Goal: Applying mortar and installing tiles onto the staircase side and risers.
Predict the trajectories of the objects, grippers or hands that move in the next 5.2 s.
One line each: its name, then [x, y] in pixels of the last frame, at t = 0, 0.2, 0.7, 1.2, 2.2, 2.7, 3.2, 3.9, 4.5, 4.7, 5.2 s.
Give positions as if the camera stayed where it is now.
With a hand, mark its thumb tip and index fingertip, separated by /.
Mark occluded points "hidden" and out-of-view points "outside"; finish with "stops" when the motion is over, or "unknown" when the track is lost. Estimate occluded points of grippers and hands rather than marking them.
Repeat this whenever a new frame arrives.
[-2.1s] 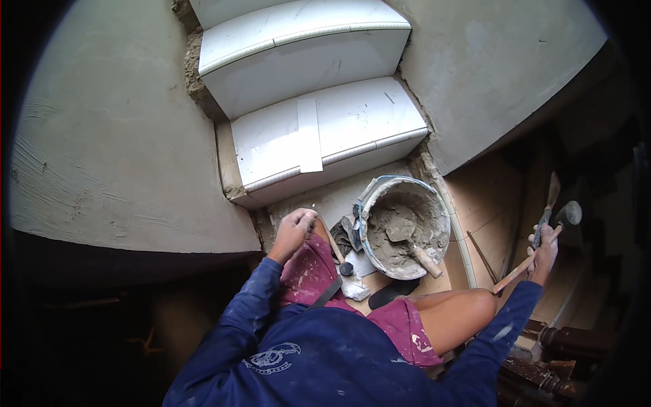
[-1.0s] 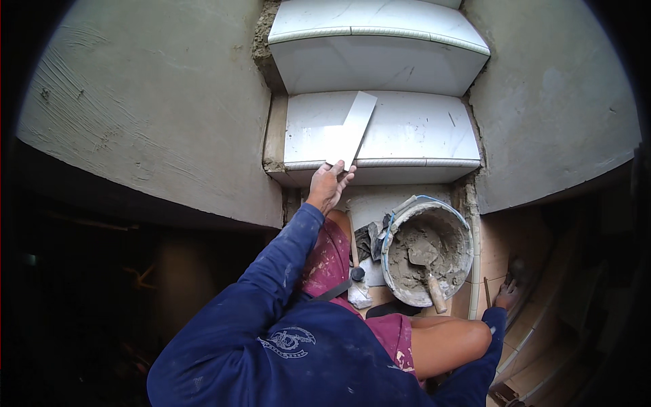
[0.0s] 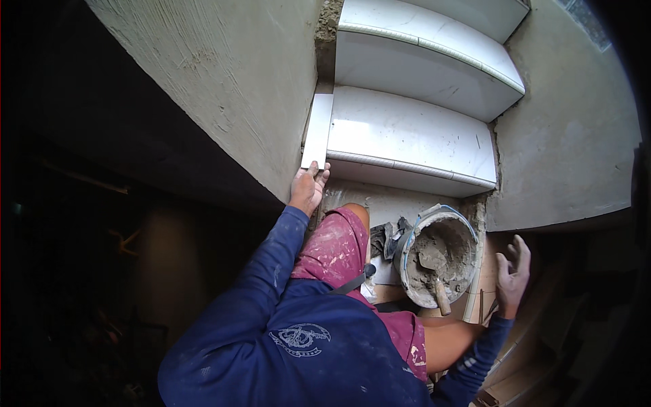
narrow white tile strip: [317, 131] [316, 128] [317, 121] [319, 116] [318, 115] [317, 115] [323, 116] [408, 210] [357, 238] [361, 239] [358, 235]
wooden-handled mortar trowel: [434, 271] [434, 271] [434, 271] [434, 271] [434, 271] [434, 271] [434, 271] [434, 271] [432, 269] [444, 268] [443, 250]
left hand: [314, 162]/[317, 159] [315, 157]/[316, 155] [313, 150]/[318, 155] [314, 144]/[319, 153] [316, 143]/[319, 152] [313, 142]/[317, 152] [318, 137]/[322, 145] [374, 254]/[377, 255] [362, 224]/[371, 234] [367, 225]/[375, 235] [361, 222]/[370, 229]
right hand: [501, 256]/[518, 236] [471, 265]/[485, 242] [469, 269]/[478, 251] [468, 268]/[476, 251] [464, 267]/[474, 249] [463, 268]/[472, 250] [462, 269]/[470, 252] [400, 221]/[406, 207] [431, 283]/[437, 278] [448, 283]/[450, 278] [437, 267]/[440, 271]

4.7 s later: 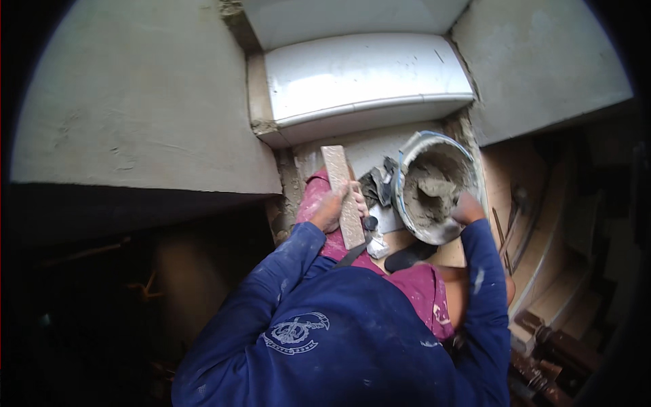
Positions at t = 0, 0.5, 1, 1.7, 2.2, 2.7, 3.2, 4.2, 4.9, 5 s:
wooden-handled mortar trowel: [444, 194] [436, 176] [450, 182] [448, 182] [431, 190] [448, 192] [276, 73] [270, 86] [269, 93] [266, 90]
right hand: [453, 209]/[453, 202] [436, 196]/[441, 198] [451, 203]/[453, 205] [451, 190]/[452, 190] [441, 202]/[439, 211] [465, 219]/[458, 221] [290, 106]/[294, 107] [296, 101]/[303, 109] [287, 101]/[295, 112] [282, 105]/[291, 116]

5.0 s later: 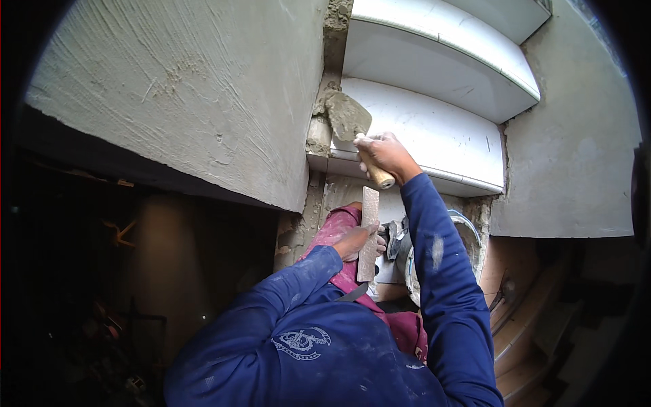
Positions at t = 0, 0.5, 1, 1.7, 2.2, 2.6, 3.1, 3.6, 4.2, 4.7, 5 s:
narrow white tile strip: [368, 234] [370, 234] [371, 234] [369, 234] [365, 233] [369, 235] [371, 234] [374, 237] [372, 242] [375, 241] [381, 237]
wooden-handled mortar trowel: [351, 122] [349, 93] [370, 97] [360, 133] [462, 219] [373, 143] [362, 87] [380, 113] [458, 255] [442, 254] [431, 266]
right hand: [356, 141]/[358, 153] [349, 123]/[350, 117] [374, 125]/[385, 126] [392, 163]/[393, 159] [476, 260]/[474, 251] [407, 165]/[411, 164] [395, 100]/[395, 102] [396, 122]/[405, 128] [463, 265]/[461, 269] [448, 270]/[450, 268] [439, 289]/[439, 299]

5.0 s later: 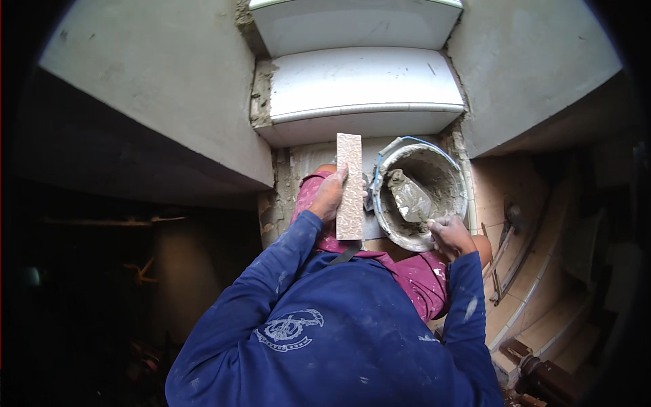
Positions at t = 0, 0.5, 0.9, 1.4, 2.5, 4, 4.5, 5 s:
narrow white tile strip: [350, 186] [390, 195] [407, 188] [402, 182] [401, 164] [381, 163] [384, 177] [387, 176]
wooden-handled mortar trowel: [414, 202] [448, 189] [448, 184] [445, 185] [434, 166] [431, 185] [436, 161] [430, 175]
left hand: [344, 164]/[361, 175] [393, 171]/[398, 178] [413, 160]/[420, 173] [406, 149]/[411, 163] [396, 129]/[410, 143] [369, 134]/[392, 139] [374, 148]/[394, 157] [380, 147]/[396, 158]
right hand: [430, 224]/[434, 235] [445, 234]/[452, 223] [446, 233]/[459, 220] [451, 231]/[460, 217] [441, 219]/[435, 215] [454, 220]/[457, 219] [460, 197]/[463, 193] [458, 200]/[456, 213]

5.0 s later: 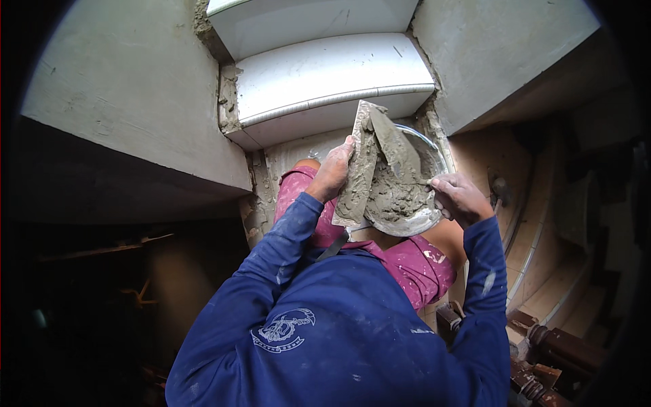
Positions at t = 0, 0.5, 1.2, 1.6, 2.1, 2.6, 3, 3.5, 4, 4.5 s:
narrow white tile strip: [359, 165] [351, 149] [347, 149] [357, 156] [356, 171] [333, 177] [340, 179] [341, 180] [342, 179] [355, 158]
wooden-handled mortar trowel: [403, 158] [386, 207] [388, 185] [388, 161] [417, 144] [403, 163] [409, 168] [410, 165] [408, 189] [412, 188]
left hand: [347, 137]/[367, 145] [333, 122]/[359, 124] [330, 125]/[355, 126] [342, 130]/[368, 129] [339, 145]/[366, 149] [316, 155]/[342, 155] [326, 154]/[351, 155] [330, 156]/[352, 156] [331, 155]/[351, 154] [340, 134]/[358, 132]
right hand: [436, 180]/[437, 194] [424, 223]/[430, 232] [428, 211]/[434, 208] [420, 189]/[422, 190] [433, 177]/[436, 182] [412, 175]/[413, 178] [422, 175]/[423, 178] [421, 176]/[423, 178] [427, 217]/[431, 218] [434, 226]/[440, 213]

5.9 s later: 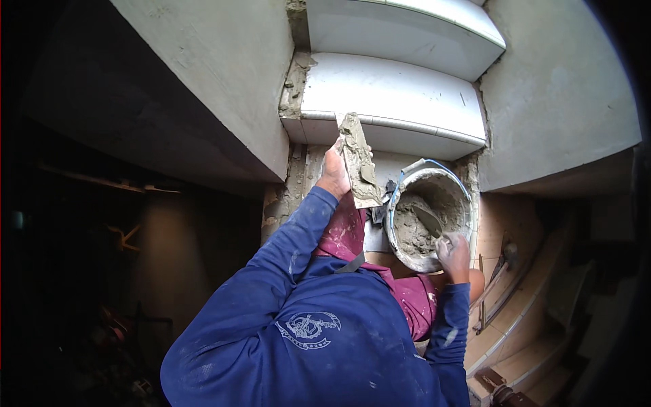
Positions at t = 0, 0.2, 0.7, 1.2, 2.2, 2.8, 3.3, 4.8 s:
narrow white tile strip: [359, 161] [350, 154] [310, 88] [306, 80] [298, 85] [299, 86] [301, 86] [283, 83]
left hand: [341, 136]/[362, 138] [334, 130]/[354, 133] [311, 81]/[303, 80] [295, 137]/[296, 132] [293, 114]/[300, 117] [295, 116]/[300, 119] [298, 118]/[301, 120] [290, 109]/[289, 100]
right hand: [440, 239]/[443, 235] [387, 207]/[392, 197] [327, 131]/[329, 130] [316, 100]/[317, 102] [312, 88]/[314, 82] [303, 101]/[307, 83] [301, 100]/[309, 84] [498, 259]/[503, 253]

